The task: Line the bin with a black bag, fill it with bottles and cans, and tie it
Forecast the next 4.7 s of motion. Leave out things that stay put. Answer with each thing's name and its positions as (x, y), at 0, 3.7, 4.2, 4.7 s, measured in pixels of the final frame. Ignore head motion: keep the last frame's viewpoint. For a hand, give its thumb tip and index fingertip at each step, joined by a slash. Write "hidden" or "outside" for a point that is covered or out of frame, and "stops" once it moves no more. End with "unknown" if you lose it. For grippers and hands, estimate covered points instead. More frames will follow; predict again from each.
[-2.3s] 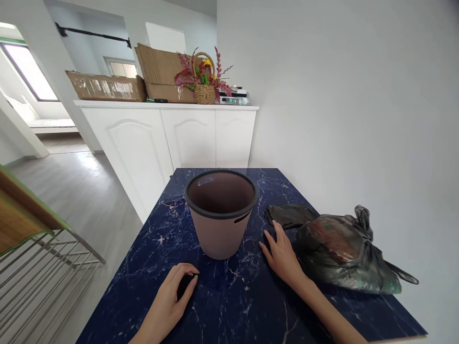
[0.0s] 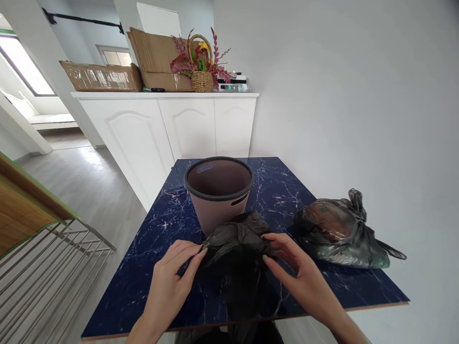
black bin liner: (235, 263) (204, 198) (209, 188) (215, 190)
left hand: (204, 251)/(205, 257) (128, 111)/(140, 139) (150, 134)/(155, 144) (184, 178)/(183, 175)
right hand: (268, 255)/(262, 239) (203, 189)/(199, 183) (212, 166)/(201, 169) (250, 162)/(241, 171)

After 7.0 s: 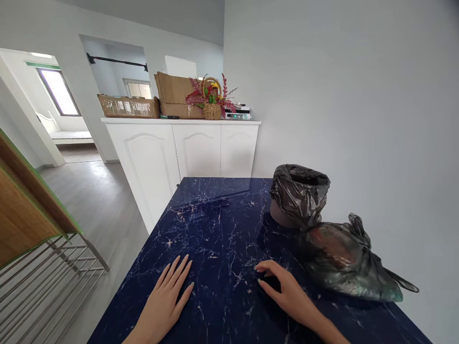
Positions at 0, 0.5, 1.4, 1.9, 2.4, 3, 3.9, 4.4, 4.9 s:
translucent black bag with tie handles: (346, 260) (346, 260) (346, 260) (346, 260) (346, 260) (346, 260) (346, 260) (344, 261) (307, 259)
left hand: (191, 289)/(193, 262) (188, 305)/(191, 275) (189, 306)/(191, 278) (190, 307)/(190, 280) (188, 306)/(190, 282) (187, 306)/(189, 283) stops
right hand: (263, 279)/(255, 271) (268, 287)/(262, 285) (270, 292)/(264, 290) (273, 297)/(267, 294) (274, 297)/(267, 294) (274, 298)/(267, 296) (275, 296)/(268, 288) (370, 247)/(375, 237) (323, 264)/(318, 259)

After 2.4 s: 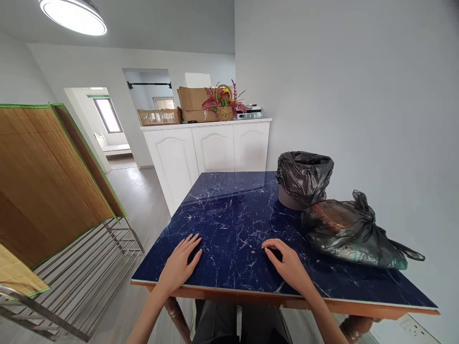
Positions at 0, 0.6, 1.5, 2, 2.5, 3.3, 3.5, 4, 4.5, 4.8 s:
translucent black bag with tie handles: (349, 234) (349, 234) (349, 234) (343, 232) (305, 230) (236, 232) stops
left hand: (201, 251)/(203, 238) (201, 252)/(203, 239) (200, 252)/(202, 240) (200, 252)/(202, 240) (200, 252)/(202, 241) (204, 247)/(209, 239) (221, 234)/(229, 226) (230, 230)/(229, 230) (216, 216)/(215, 213) (218, 218)/(217, 216)
right hand: (267, 248)/(262, 248) (267, 249)/(262, 249) (267, 246)/(264, 244) (361, 212)/(371, 207) (315, 229)/(315, 228) (249, 255)/(244, 245) (240, 248)/(239, 238) (239, 247)/(242, 251) (250, 265)/(253, 256) (236, 262)/(235, 258)

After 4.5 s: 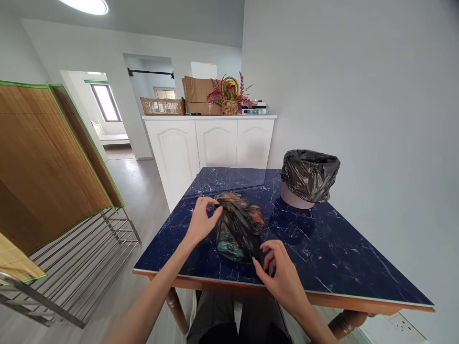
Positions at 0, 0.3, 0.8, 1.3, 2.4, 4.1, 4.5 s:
translucent black bag with tie handles: (240, 227) (241, 225) (239, 225) (231, 234) (224, 239) stops
clear water bottle with teal cap: hidden hidden hidden hidden (207, 244) (188, 179) (188, 179)
left hand: (222, 208)/(220, 206) (224, 211)/(223, 209) (214, 193)/(212, 198) (197, 217)/(186, 216) (206, 244)/(206, 236) (170, 189)/(174, 194) (227, 248)/(225, 229)
right hand: (256, 258)/(259, 250) (241, 254)/(240, 250) (244, 252)/(241, 246) (251, 278)/(250, 253) (245, 239)/(247, 228) (264, 231)/(261, 236) (262, 234)/(259, 237)

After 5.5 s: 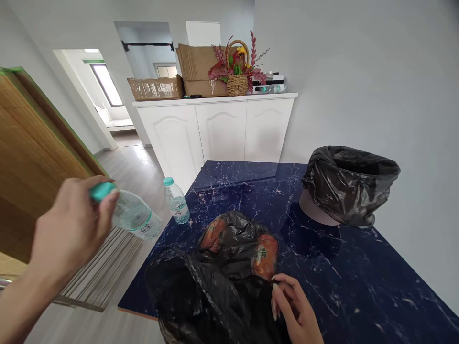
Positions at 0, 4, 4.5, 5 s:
clear water bottle with teal cap: (131, 212) (162, 218) stops
orange soda can: (265, 256) hidden (137, 250) (150, 241)
right hand: (276, 283)/(272, 281) (258, 299)/(259, 306) stops

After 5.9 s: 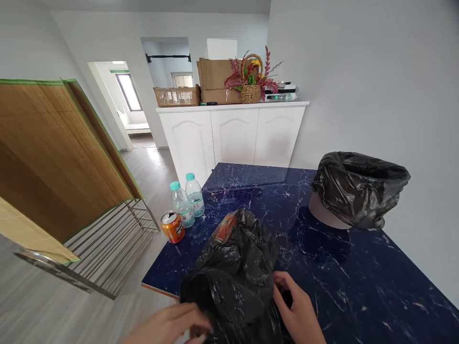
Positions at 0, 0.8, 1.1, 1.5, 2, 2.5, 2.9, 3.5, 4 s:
translucent black bag with tie handles: (233, 275) (238, 288) (237, 279) (255, 266) (264, 261) stops
orange soda can: (225, 227) (228, 242) (229, 250) (232, 263) (157, 251) (154, 255) (141, 262) (153, 251) (157, 261)
right hand: (269, 281)/(268, 283) (257, 292)/(259, 263) (251, 256)/(246, 236) (262, 240)/(259, 226) (277, 238)/(273, 225) (277, 239)/(274, 225) (277, 239)/(274, 225) (279, 240)/(275, 225) (283, 312)/(280, 290)

